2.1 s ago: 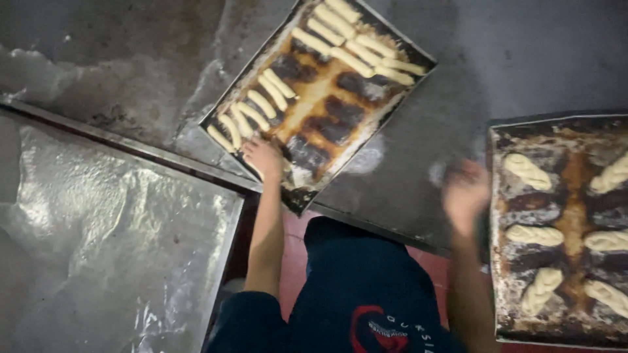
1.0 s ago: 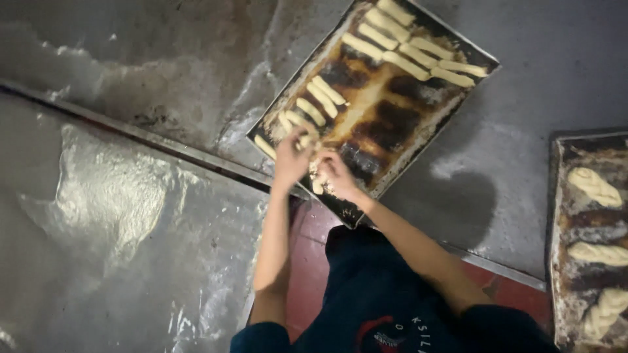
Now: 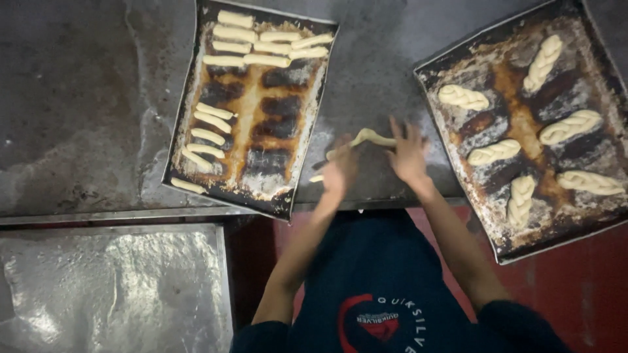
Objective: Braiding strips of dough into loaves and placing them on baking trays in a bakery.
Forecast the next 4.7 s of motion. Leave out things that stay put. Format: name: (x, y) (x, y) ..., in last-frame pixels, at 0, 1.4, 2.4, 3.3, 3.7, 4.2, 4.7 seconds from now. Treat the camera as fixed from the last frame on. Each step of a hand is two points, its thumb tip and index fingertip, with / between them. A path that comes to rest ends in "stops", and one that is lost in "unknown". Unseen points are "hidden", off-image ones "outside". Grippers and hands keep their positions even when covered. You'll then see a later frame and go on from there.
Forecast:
three-strand dough braid: (365, 137) (371, 143) (371, 142) (375, 146) (376, 144) (378, 151) (274, 125)
left hand: (355, 156)/(350, 144) (381, 179)/(378, 176) (342, 171)/(340, 165) (366, 170)/(362, 163) (384, 179)/(385, 168) (364, 144)/(379, 134) (257, 134)/(249, 105)
right hand: (388, 151)/(394, 118) (366, 132)/(363, 127) (420, 158)/(422, 152) (385, 171)/(386, 163) (390, 168)/(391, 163) (379, 160)/(383, 159) (292, 130)/(290, 123)

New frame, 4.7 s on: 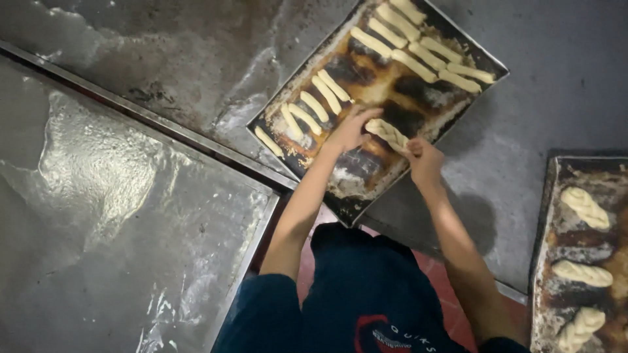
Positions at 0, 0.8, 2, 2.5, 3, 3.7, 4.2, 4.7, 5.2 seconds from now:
three-strand dough braid: (305, 117) (295, 116) (468, 207) (477, 206) (484, 208) (465, 212) (472, 211) (479, 220) (473, 224)
left hand: (371, 137)/(383, 108) (288, 114)/(276, 102) (448, 209)/(442, 201) (464, 225)/(478, 205) (477, 210)/(475, 201) (445, 238)/(431, 232) (431, 194)/(440, 183) (471, 268)/(484, 245) (485, 267)/(484, 252)
right hand: (405, 151)/(409, 144) (298, 90)/(305, 92) (488, 213)/(490, 205) (486, 235)/(495, 232) (504, 249)/(524, 240) (483, 200)/(501, 185) (498, 244)/(502, 237) (504, 251)/(513, 250) (491, 248)/(499, 244)

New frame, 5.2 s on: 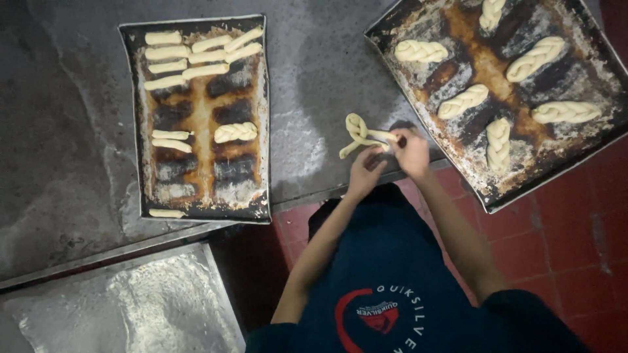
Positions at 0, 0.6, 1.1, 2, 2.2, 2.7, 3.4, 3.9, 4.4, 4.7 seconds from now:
three-strand dough braid: (361, 134) (361, 133) (366, 140) (225, 182) stops
three-strand dough braid: (172, 140) (172, 140) (172, 140) (172, 140) (163, 133) (179, 140) (316, 132) (321, 124) (333, 115) (336, 120)
left hand: (389, 160)/(381, 150) (372, 168)/(374, 157) (355, 126)/(365, 121) (159, 199)/(144, 210) (162, 201)/(147, 209) (120, 244)/(121, 246) (305, 152)/(298, 141) (297, 139)/(296, 132) (340, 131)/(339, 103) (320, 120)/(324, 112)
right hand: (390, 140)/(392, 132) (373, 155)/(375, 155) (367, 157)/(370, 152) (209, 180)/(206, 165) (153, 139)/(146, 121) (152, 150)/(151, 135) (319, 116)/(317, 110) (338, 122)/(332, 105) (387, 130)/(387, 125) (347, 153)/(355, 123)

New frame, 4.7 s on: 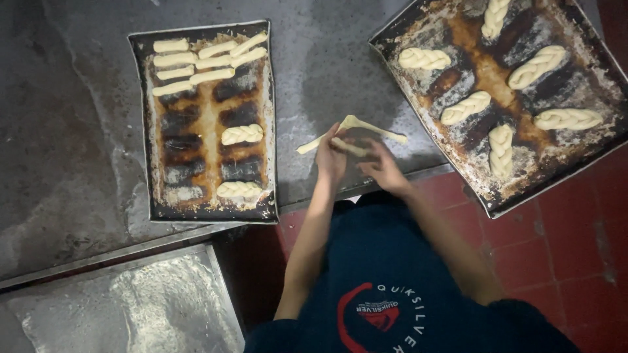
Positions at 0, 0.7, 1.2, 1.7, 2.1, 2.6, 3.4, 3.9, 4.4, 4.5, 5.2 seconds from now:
three-strand dough braid: (349, 131) (351, 140) (352, 132) (359, 131) (357, 135) (361, 139) (365, 143) (185, 143) stops
three-strand dough braid: (185, 80) (185, 80) (185, 80) (185, 80) (185, 80) (185, 80) (185, 80) (185, 80) (185, 80) (177, 85) (279, 78)
left hand: (334, 132)/(338, 124) (356, 166)/(349, 176) (310, 155)/(301, 138) (382, 170)/(372, 155) (360, 154)/(354, 148) (363, 168)/(362, 159) (353, 142)/(361, 130) (171, 151)/(167, 139) (157, 94)/(145, 92) (149, 95)/(140, 100) (203, 84)/(196, 79)
right hand: (360, 164)/(368, 135) (337, 119)/(347, 100) (399, 142)/(398, 134) (401, 132)/(406, 125) (388, 145)/(385, 126) (375, 163)/(372, 160) (369, 158)/(372, 150) (203, 145)/(194, 135) (190, 98)/(188, 90) (186, 81)/(187, 69) (264, 76)/(269, 65)

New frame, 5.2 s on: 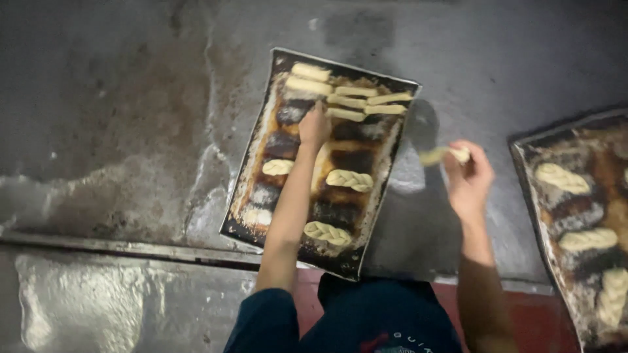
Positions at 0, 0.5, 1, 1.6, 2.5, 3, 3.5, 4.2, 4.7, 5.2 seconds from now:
three-strand dough braid: (444, 155) (461, 212) (436, 220) (458, 218) (458, 230) (460, 226) (468, 232) (464, 232) (472, 239) (333, 225)
left hand: (330, 118)/(325, 111) (439, 211)/(428, 201) (423, 233)/(420, 228) (473, 236)/(474, 218) (458, 274)/(437, 256) (428, 248)/(428, 243) (440, 249)/(434, 241) (464, 266)/(467, 259) (473, 244)/(487, 227) (323, 228)/(328, 210)
right hand: (444, 153)/(453, 145) (501, 218)/(511, 211) (453, 225)/(464, 206) (501, 257)/(520, 243) (453, 205)/(475, 187) (517, 256)/(525, 262) (475, 269)/(482, 254) (482, 261)/(478, 257) (469, 253)/(477, 254) (352, 235)/(352, 223)

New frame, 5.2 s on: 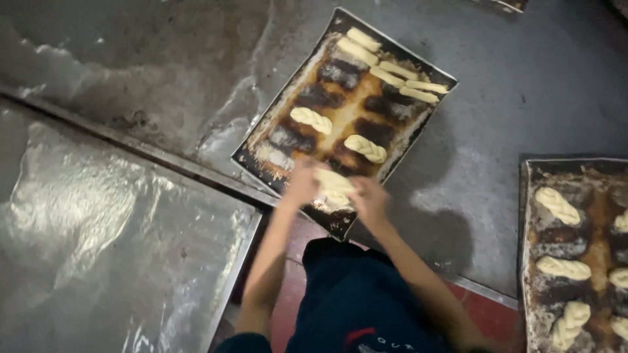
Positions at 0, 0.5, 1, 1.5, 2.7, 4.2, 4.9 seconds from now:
three-strand dough braid: (334, 181) (282, 153) stops
three-strand dough braid: (412, 88) (412, 88) (408, 90) (419, 89) (431, 191) (434, 205) (438, 200)
left hand: (324, 182)/(333, 168) (288, 135)/(284, 124) (378, 71)/(364, 73) (356, 108)/(355, 111) (409, 196)/(411, 187) (419, 231)/(409, 228) (398, 206)/(397, 199)
right hand: (348, 193)/(353, 181) (352, 120)/(357, 116) (433, 91)/(438, 85) (427, 94)/(438, 84) (444, 199)/(445, 193) (443, 186)/(461, 167) (478, 232)/(484, 227)

